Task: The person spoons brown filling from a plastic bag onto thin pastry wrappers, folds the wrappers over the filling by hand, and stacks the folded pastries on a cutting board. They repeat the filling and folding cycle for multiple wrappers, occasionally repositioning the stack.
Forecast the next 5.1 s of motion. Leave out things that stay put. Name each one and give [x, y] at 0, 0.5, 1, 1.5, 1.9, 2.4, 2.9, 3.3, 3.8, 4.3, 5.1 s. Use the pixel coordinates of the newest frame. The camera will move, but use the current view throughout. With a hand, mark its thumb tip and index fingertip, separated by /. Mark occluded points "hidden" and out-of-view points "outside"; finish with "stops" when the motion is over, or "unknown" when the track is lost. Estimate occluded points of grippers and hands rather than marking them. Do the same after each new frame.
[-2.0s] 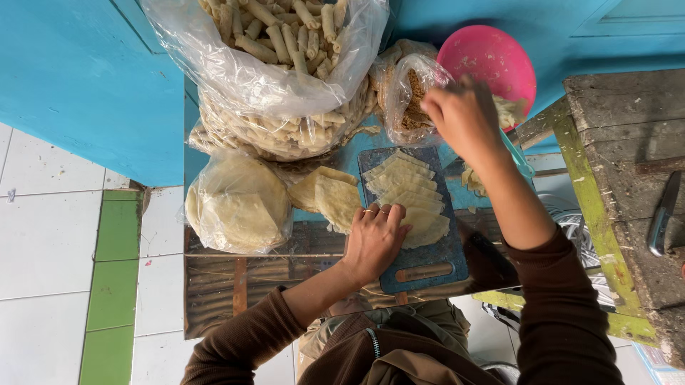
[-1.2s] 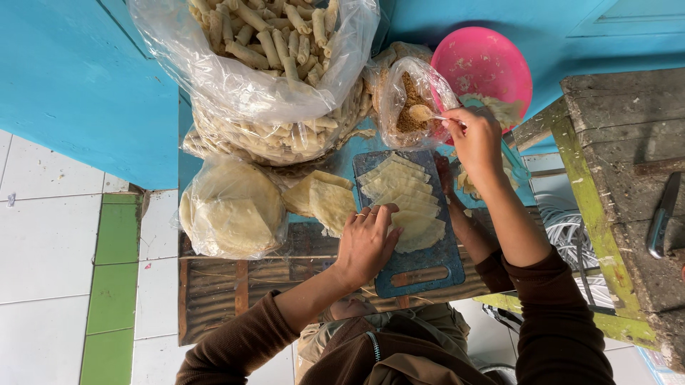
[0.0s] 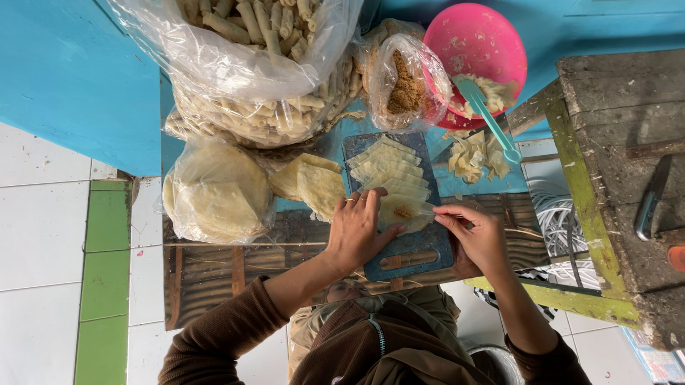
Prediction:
small clear plastic spoon: [417, 211] [419, 215] [415, 107] stops
thin pastry wrapper: [406, 215] [406, 215] [406, 217] [405, 217] [405, 215] [399, 211] [398, 214] [393, 212] [391, 208] [395, 212] [402, 208]
left hand: [402, 230]/[383, 194] [397, 241]/[381, 194] [391, 224]/[386, 195] [382, 242]/[389, 216] [386, 242]/[392, 222] [384, 237]/[392, 229] [390, 230]/[392, 224] [391, 219]/[384, 215] [395, 223]/[382, 205] [391, 220]/[387, 215] [383, 215]/[389, 204]
right hand: [439, 218]/[436, 208] [439, 222]/[439, 211] [422, 104]/[427, 88] [424, 216]/[436, 208] [423, 210]/[431, 200] [409, 231]/[419, 204] [403, 237]/[412, 209] [396, 220]/[404, 198] [395, 213]/[403, 194] [396, 216]/[405, 199] [404, 205]/[406, 200]

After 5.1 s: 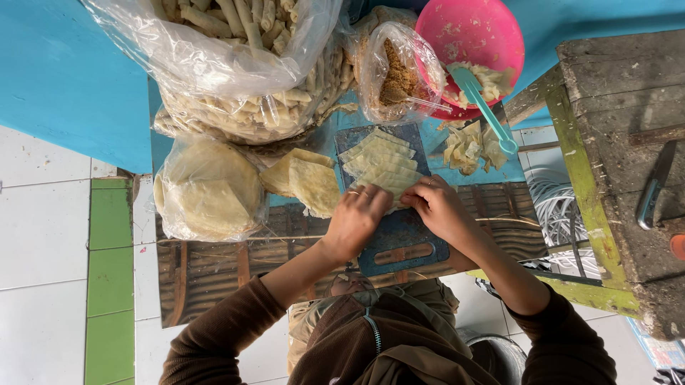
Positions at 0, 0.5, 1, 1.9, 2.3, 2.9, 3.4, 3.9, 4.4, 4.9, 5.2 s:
thin pastry wrapper: [396, 202] [398, 203] [398, 203] [392, 204] [391, 212] [391, 208] [386, 188] outside hidden hidden hidden
left hand: [380, 209]/[385, 197] [391, 213]/[387, 206] [400, 214]/[387, 208] [384, 206]/[379, 202] [385, 213]/[378, 208] [387, 198]/[382, 193] [400, 189]/[387, 181] [386, 201]/[367, 189] [383, 210]/[367, 197] [387, 207]/[376, 201] [382, 203]/[373, 194]
right hand: [400, 198]/[402, 192] [402, 197]/[399, 194] [400, 199]/[401, 196] [398, 200]/[396, 193] [400, 215]/[403, 206] [402, 209]/[398, 196] [398, 186]/[394, 183] outside [406, 97]/[415, 92] [400, 86]/[405, 79] [413, 88]/[414, 82]

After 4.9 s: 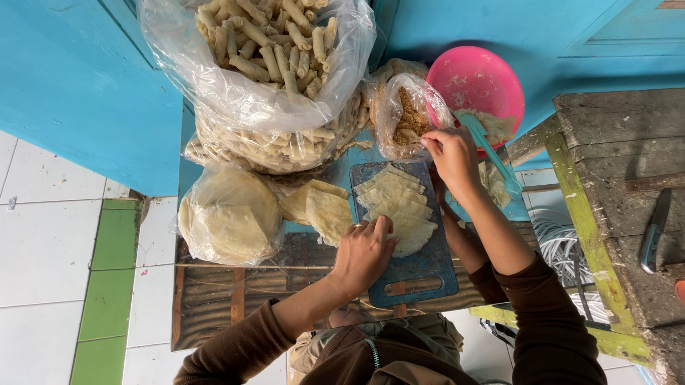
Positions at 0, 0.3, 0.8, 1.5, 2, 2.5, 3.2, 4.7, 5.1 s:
small clear plastic spoon: [417, 138] [422, 138] [420, 233] [425, 154] [420, 141] stops
thin pastry wrapper: [411, 235] [411, 235] [411, 235] [411, 235] [406, 239] [404, 237] [399, 237] [398, 233] [394, 225]
left hand: [395, 239]/[384, 232] [390, 235]/[382, 226] [399, 248]/[385, 225] [395, 251]/[384, 224] [398, 262]/[390, 228] [389, 257]/[391, 248] [385, 239]/[395, 229] [389, 235]/[391, 231] [394, 228]/[383, 213]
right hand: [411, 127]/[416, 121] [424, 130]/[425, 124] [434, 238]/[434, 229] [439, 159]/[439, 150] [418, 230]/[423, 221] [413, 232]/[423, 219] [406, 238]/[409, 228] [406, 235]/[407, 227] [414, 233]/[403, 221]

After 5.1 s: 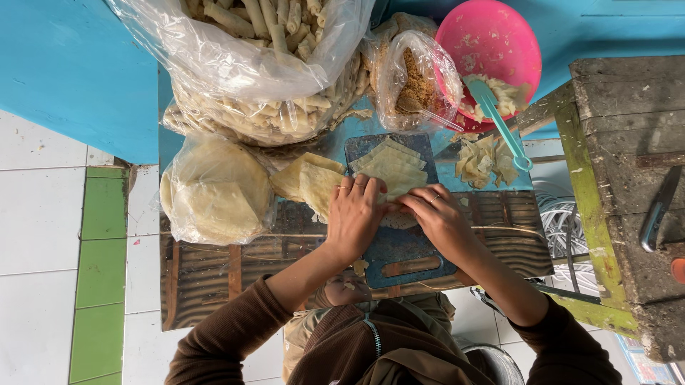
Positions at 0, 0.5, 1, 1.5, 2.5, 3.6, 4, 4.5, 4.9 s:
small clear plastic spoon: [426, 112] [426, 112] [426, 112] [428, 112] [426, 104] [420, 206] [426, 111] stops
thin pastry wrapper: [392, 200] [438, 198] [384, 121] outside stops
left hand: [392, 203]/[381, 188] [391, 207]/[376, 197] [393, 210]/[385, 200] [382, 210]/[377, 192] [382, 219]/[378, 200] [379, 214]/[378, 192] [382, 217]/[382, 195] [381, 231]/[385, 208] [380, 224]/[386, 218]
right hand: [412, 208]/[401, 197] [458, 197]/[443, 188] [386, 27]/[391, 7] [436, 122]/[444, 108] [438, 104]/[443, 92] [452, 213]/[453, 201] [431, 121]/[453, 99] [416, 207]/[429, 204] [400, 213]/[411, 201]

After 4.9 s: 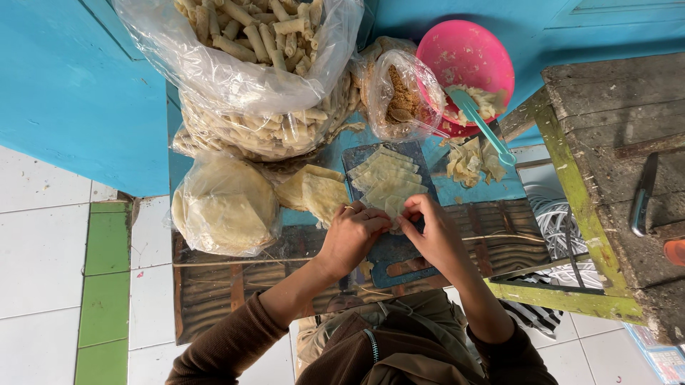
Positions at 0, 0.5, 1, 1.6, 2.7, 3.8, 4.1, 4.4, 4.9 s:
thin pastry wrapper: [395, 217] [391, 214] [391, 217] [396, 220] [391, 222] [380, 206] [407, 184] [422, 194] hidden
thin pastry wrapper: hidden hidden hidden hidden hidden hidden hidden [393, 200] [415, 217]
left hand: [381, 232]/[386, 226] [385, 219]/[385, 213] [380, 227]/[385, 218] [389, 235]/[389, 229] [387, 215]/[378, 204] [369, 205]/[367, 190] [368, 205]/[370, 198] [366, 208]/[372, 197] [396, 220]/[384, 209]
right hand: [399, 219]/[409, 207] [394, 218]/[397, 212] [403, 224]/[401, 213] [403, 234]/[404, 226] [416, 238]/[403, 220] [382, 210]/[382, 199] [417, 167]/[413, 164] [432, 192]/[432, 185] [421, 113]/[426, 94]

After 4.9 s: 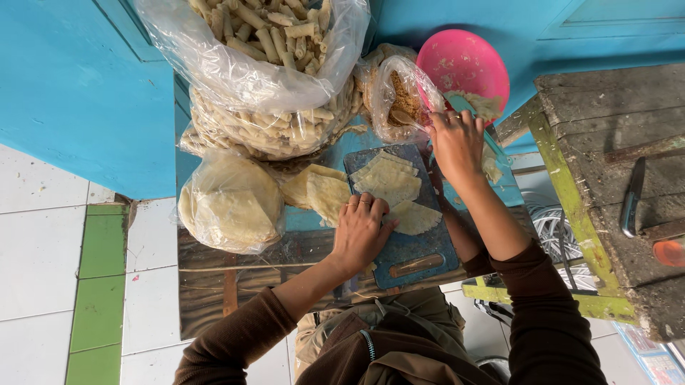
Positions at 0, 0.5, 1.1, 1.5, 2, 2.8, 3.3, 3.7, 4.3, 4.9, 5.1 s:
small clear plastic spoon: [414, 122] [416, 120] [421, 121] [424, 212] [419, 225] [415, 123] stops
thin pastry wrapper: [414, 218] [416, 218] [410, 222] [410, 222] [410, 222] [414, 223] [408, 224] [403, 223] [400, 222] [401, 223] [398, 229]
left hand: [396, 221]/[384, 210] [404, 216]/[393, 212] [392, 230]/[386, 210] [394, 233]/[385, 207] [395, 234]/[385, 208] [396, 241]/[389, 214] [392, 241]/[393, 233] [388, 243]/[393, 240] [393, 225]/[391, 218] [395, 232]/[394, 227] [396, 228]/[390, 226]
right hand: [421, 117]/[425, 99] [420, 110]/[421, 101] [428, 117]/[430, 108] [447, 219]/[445, 206] [450, 236]/[448, 225] [413, 150]/[429, 122] [421, 227]/[431, 217] [412, 236]/[416, 225] [407, 234]/[405, 227] [414, 236]/[409, 225] [408, 233]/[410, 228]

